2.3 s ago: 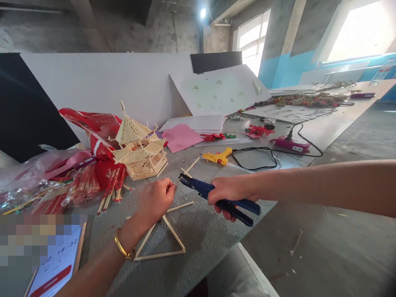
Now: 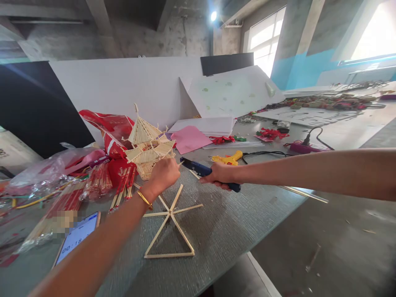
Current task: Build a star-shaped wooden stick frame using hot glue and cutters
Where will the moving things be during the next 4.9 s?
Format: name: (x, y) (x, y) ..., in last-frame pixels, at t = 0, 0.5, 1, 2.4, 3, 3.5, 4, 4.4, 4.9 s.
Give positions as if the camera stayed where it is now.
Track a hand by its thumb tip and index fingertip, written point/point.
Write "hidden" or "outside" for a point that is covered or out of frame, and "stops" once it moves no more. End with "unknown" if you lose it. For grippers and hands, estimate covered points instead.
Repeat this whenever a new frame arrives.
dark blue cutters: (207, 172) (192, 149) (187, 152) (193, 149) stops
yellow hot glue gun: (228, 159) (228, 159) (228, 159) (219, 145) (187, 195) (184, 196) (183, 197) (185, 196) (191, 196)
short thin wooden stick: (180, 165) (181, 174) (182, 185) (143, 209) (152, 217) (155, 220) (154, 221) stops
left hand: (177, 169)/(178, 174) (176, 170)/(171, 177) (182, 188)/(181, 194) (146, 210)/(146, 210) (152, 217)/(157, 220) (155, 221)/(158, 225) stops
right hand: (197, 180)/(211, 182) (191, 156)/(199, 157) (189, 157)/(193, 151) (228, 148)/(222, 145) (202, 209)/(209, 206) (198, 209)/(206, 205) (196, 211)/(205, 203) (198, 210)/(206, 205) (204, 211)/(211, 205)

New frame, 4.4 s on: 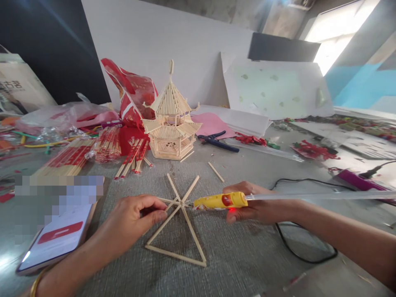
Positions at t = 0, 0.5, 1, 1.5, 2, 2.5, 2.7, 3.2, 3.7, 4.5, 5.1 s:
yellow hot glue gun: (222, 201) (227, 203) (231, 204) (241, 206) (249, 208) (257, 210) (258, 210) (262, 211) (269, 159) (258, 147) (258, 147)
short thin wooden stick: (165, 210) (163, 212) (161, 213) (161, 214) (161, 214) (161, 214) (161, 214) (161, 214) (160, 203) (213, 200) (205, 193)
left hand: (166, 212)/(168, 215) (166, 212)/(166, 215) (165, 213)/(166, 214) (165, 213)/(164, 214) (165, 215)/(166, 216) (166, 214)/(166, 214) (166, 214)/(166, 214) (165, 214)/(164, 214) (161, 207)/(160, 206) (209, 199)/(211, 203) (193, 188)/(194, 190)
right hand: (225, 219)/(233, 214) (233, 223)/(241, 217) (236, 222)/(244, 218) (245, 226)/(253, 220) (254, 229)/(261, 223) (262, 229)/(268, 225) (263, 231)/(269, 225) (265, 231)/(271, 226) (279, 155)/(274, 158) (232, 183)/(231, 186) (218, 206)/(221, 213)

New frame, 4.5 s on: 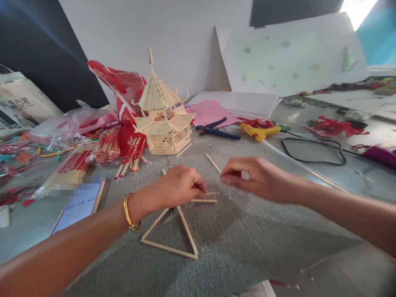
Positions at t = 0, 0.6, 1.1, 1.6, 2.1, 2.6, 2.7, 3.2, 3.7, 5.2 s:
short thin wooden stick: (207, 194) (197, 187) (192, 199) (193, 200) (192, 200) (197, 201) stops
left hand: (201, 192)/(205, 197) (183, 183)/(186, 185) (172, 194)/(179, 197) (174, 196)/(180, 200) (175, 196)/(182, 200) (177, 197)/(183, 201) (177, 197)/(183, 201) (179, 197)/(182, 202) (175, 198)/(183, 200) (160, 194)/(168, 194)
right hand: (225, 175)/(226, 178) (212, 199)/(216, 206) (211, 198)/(216, 206) (210, 198)/(218, 206) (209, 198)/(217, 205) (218, 191)/(214, 195) (221, 193)/(216, 195) (213, 201)/(211, 205) (213, 200)/(207, 204) (204, 183)/(212, 190)

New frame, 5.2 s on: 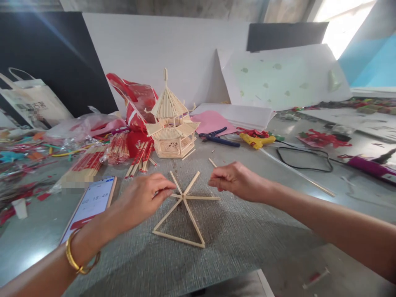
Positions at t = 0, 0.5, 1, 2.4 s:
left hand: (172, 190)/(177, 191) (167, 200)/(180, 199) (169, 201)/(181, 199) (172, 196)/(177, 201)
right hand: (210, 181)/(216, 188) (195, 199)/(190, 199) (192, 202)/(192, 202) (191, 196)/(190, 199)

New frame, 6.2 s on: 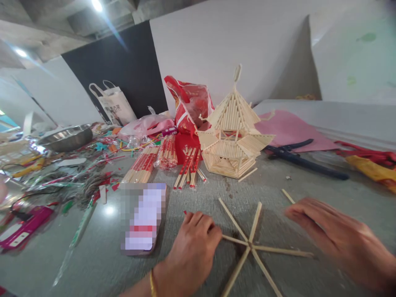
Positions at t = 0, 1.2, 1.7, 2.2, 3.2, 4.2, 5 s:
star-shaped wooden stick frame: (250, 247) (247, 236) (248, 237) (251, 244) (251, 249) (259, 256) (256, 254)
short thin wooden stick: (283, 251) (283, 251) (283, 251) (283, 251) (275, 245) (289, 258) (281, 255)
left hand: (211, 237)/(216, 244) (218, 230)/(215, 231) (215, 233)/(216, 230) (214, 231)/(217, 230) (215, 234)/(227, 231) (233, 270)/(241, 266) (230, 237)/(244, 242)

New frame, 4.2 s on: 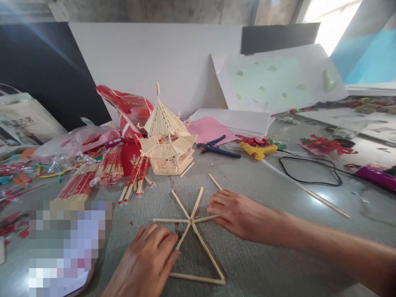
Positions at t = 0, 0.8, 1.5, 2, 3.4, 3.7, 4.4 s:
left hand: (172, 249)/(180, 243) (172, 224)/(183, 223) (167, 238)/(175, 231) (167, 269)/(179, 250) (161, 253)/(168, 243) (164, 254)/(172, 246) (168, 232)/(176, 228)
right hand: (215, 219)/(217, 222) (211, 222)/(203, 203) (220, 235)/(217, 224) (216, 290)/(213, 274) unknown

